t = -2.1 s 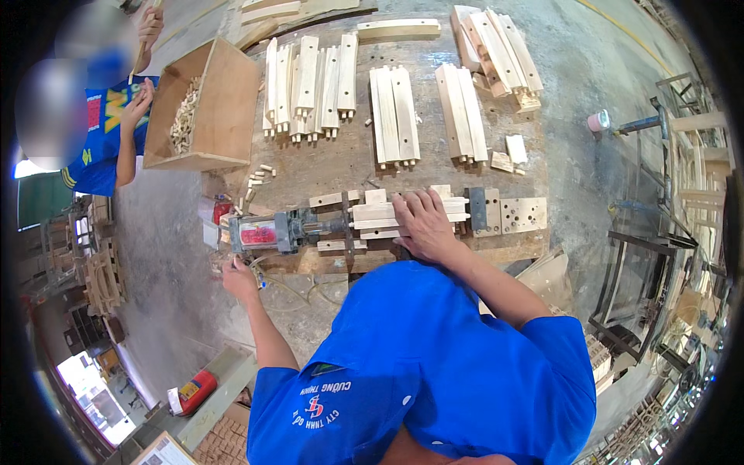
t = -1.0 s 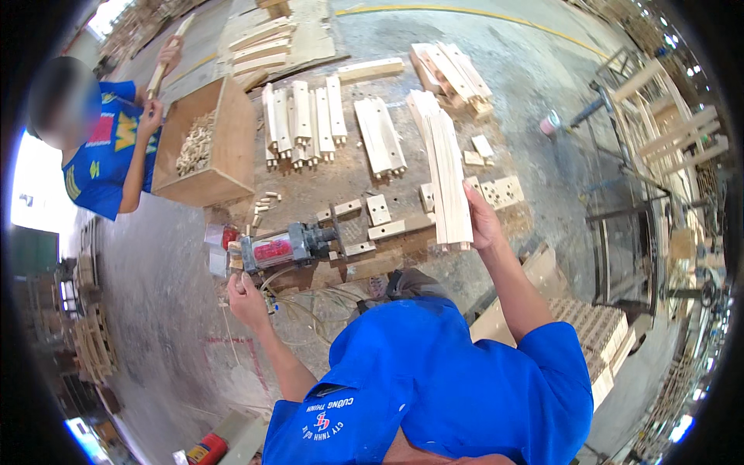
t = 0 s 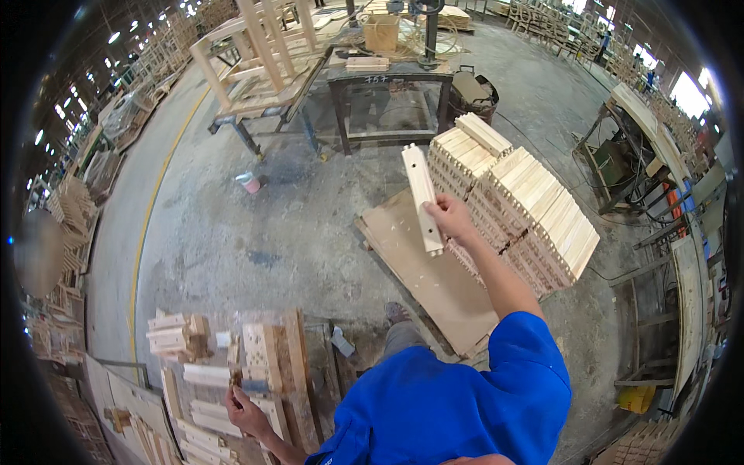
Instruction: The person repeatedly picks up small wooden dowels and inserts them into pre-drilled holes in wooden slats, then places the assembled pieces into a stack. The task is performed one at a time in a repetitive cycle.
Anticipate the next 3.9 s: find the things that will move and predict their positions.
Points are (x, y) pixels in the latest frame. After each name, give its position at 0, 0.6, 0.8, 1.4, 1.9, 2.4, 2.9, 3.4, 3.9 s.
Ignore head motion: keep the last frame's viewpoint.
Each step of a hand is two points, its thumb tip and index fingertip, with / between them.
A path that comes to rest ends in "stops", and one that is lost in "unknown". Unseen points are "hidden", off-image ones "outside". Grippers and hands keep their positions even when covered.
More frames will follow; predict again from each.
bundle of doweled wooden slats: (422, 199) (464, 133) (464, 137) (465, 138) (465, 138) (462, 139) (464, 136) (465, 140) hidden
left hand: (234, 388)/(233, 386) (286, 313)/(279, 317) (285, 295)/(278, 298) (284, 289)/(281, 291) (295, 288)/(290, 293) (288, 293)/(284, 293) (283, 301)/(279, 302) (292, 313)/(285, 311) (286, 415)/(278, 415)
right hand: (424, 203)/(429, 204) (466, 146)/(472, 137) (467, 151)/(472, 142) (471, 152)/(473, 142) (474, 155)/(473, 142) (475, 157)/(475, 144) (476, 156)/(478, 145) (416, 194)/(418, 188) (335, 320)/(329, 319)

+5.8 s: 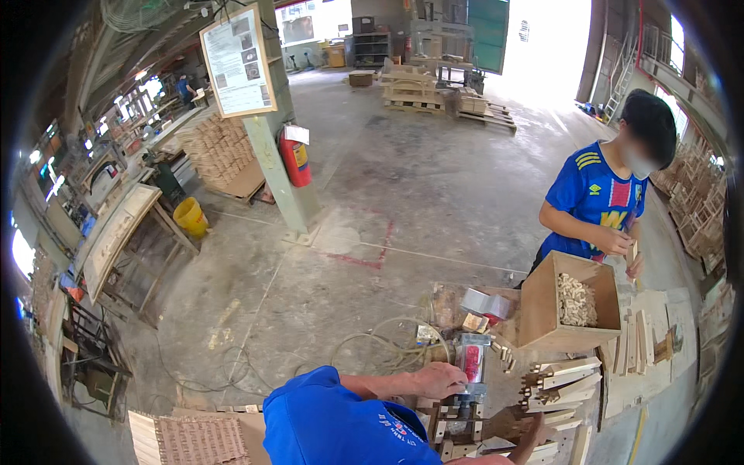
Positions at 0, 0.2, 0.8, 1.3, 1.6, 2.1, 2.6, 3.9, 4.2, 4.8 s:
bundle of doweled wooden slats: hidden hidden (501, 415) (431, 417) (425, 424) (432, 430) (457, 434) (455, 450) (455, 453) (478, 460)
left hand: (465, 389)/(466, 385) (462, 388)/(462, 385) (484, 445)/(493, 444) (428, 435)/(438, 420) (420, 443)/(432, 422) (429, 449)/(444, 427) (442, 456)/(457, 435) outside/(460, 452) outside/(462, 456) outside
right hand: (542, 413)/(556, 417) (549, 426)/(546, 420) (467, 440)/(507, 432) (423, 445)/(444, 428) (414, 451)/(428, 434) (418, 458)/(430, 441) (462, 455)/(467, 442) outside/(449, 460) outside/(452, 461) outside

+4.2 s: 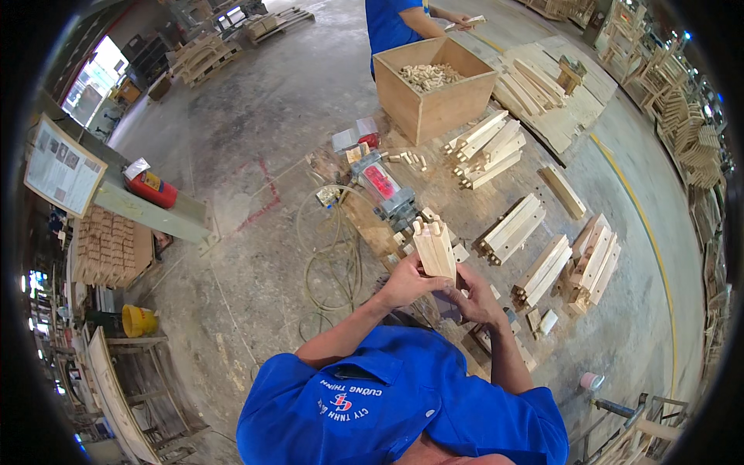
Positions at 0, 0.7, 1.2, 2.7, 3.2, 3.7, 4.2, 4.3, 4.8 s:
bundle of doweled wooden slats: (437, 258) (469, 253) (459, 266) (462, 282) stops
left hand: (447, 282)/(447, 256) (482, 275)/(475, 262) (385, 245)/(387, 240) (328, 167)/(327, 167) (333, 176)/(333, 174) (332, 175)/(330, 175) (336, 175)/(332, 177) stops
right hand: (443, 290)/(444, 268) (474, 287)/(490, 257) (458, 282)/(469, 263) (444, 298)/(476, 272) stops

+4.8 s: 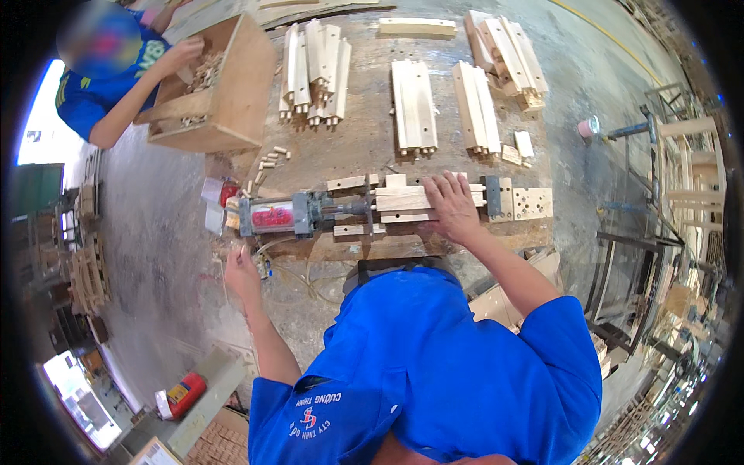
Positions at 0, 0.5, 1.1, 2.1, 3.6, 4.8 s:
bundle of doweled wooden slats: (428, 200) (425, 191) (478, 118) (519, 118) (596, 365) (593, 368)
left hand: (244, 248)/(242, 251) (246, 243)/(245, 246) (244, 241)/(243, 247) (245, 244)/(243, 247) (563, 237)/(561, 232) (546, 241)/(548, 234)
right hand: (425, 223)/(427, 178) (435, 205)/(431, 179) (486, 98)/(468, 94) (531, 109)/(514, 111) (592, 364)/(594, 371) (584, 373)/(590, 372)

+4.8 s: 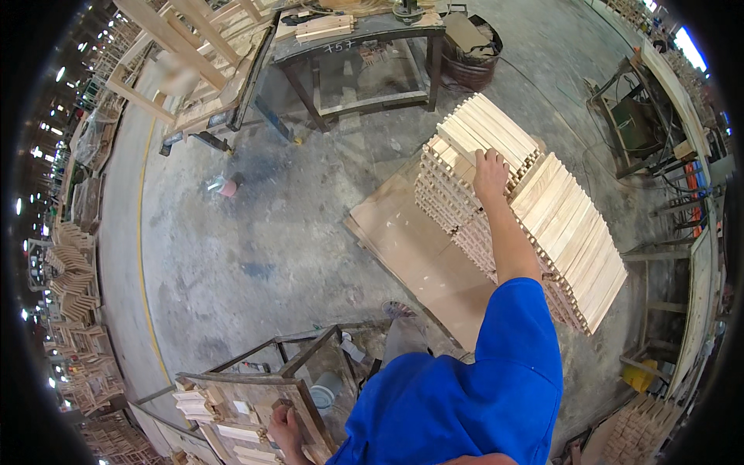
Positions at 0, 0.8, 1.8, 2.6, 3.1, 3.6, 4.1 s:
left hand: (291, 411)/(285, 408) outside outside outside outside outside outside
right hand: (483, 169)/(480, 155) (320, 365)/(317, 360) (292, 460)/(288, 457) (286, 456)/(282, 453) (286, 457)/(283, 453) (283, 462)/(282, 458) outside

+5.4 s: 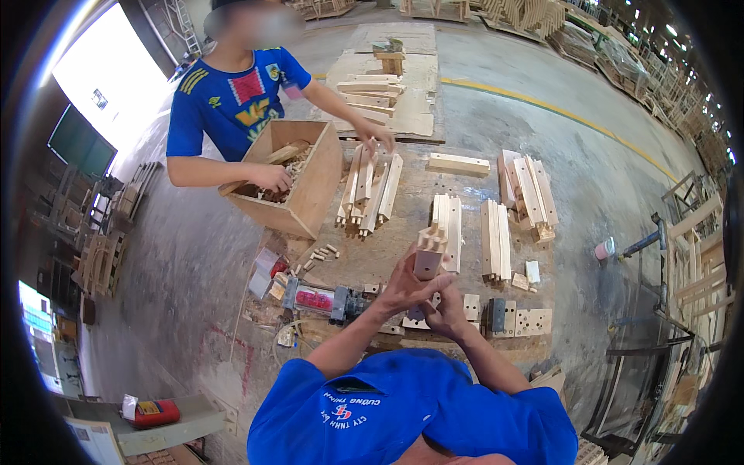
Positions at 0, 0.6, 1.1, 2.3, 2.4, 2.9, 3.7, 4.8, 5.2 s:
bundle of doweled wooden slats: (429, 258) (421, 267) (424, 272) (399, 264) (399, 265) (403, 260) (429, 272) (412, 268) (406, 266)
left hand: (445, 279)/(436, 247) (434, 278)/(419, 249) (438, 281)/(423, 253) (390, 229)/(396, 230) (389, 229)/(395, 229) (417, 257)/(411, 242) (401, 246)/(421, 246) (425, 273)/(430, 242) (426, 274)/(425, 246)
right hand: (420, 292)/(423, 274) (441, 266)/(442, 259) (444, 268)/(444, 265) (446, 275)/(437, 277) (445, 275)/(436, 277) (418, 296)/(426, 267) (446, 265)/(447, 249) (432, 278)/(427, 257) (422, 304)/(432, 261)

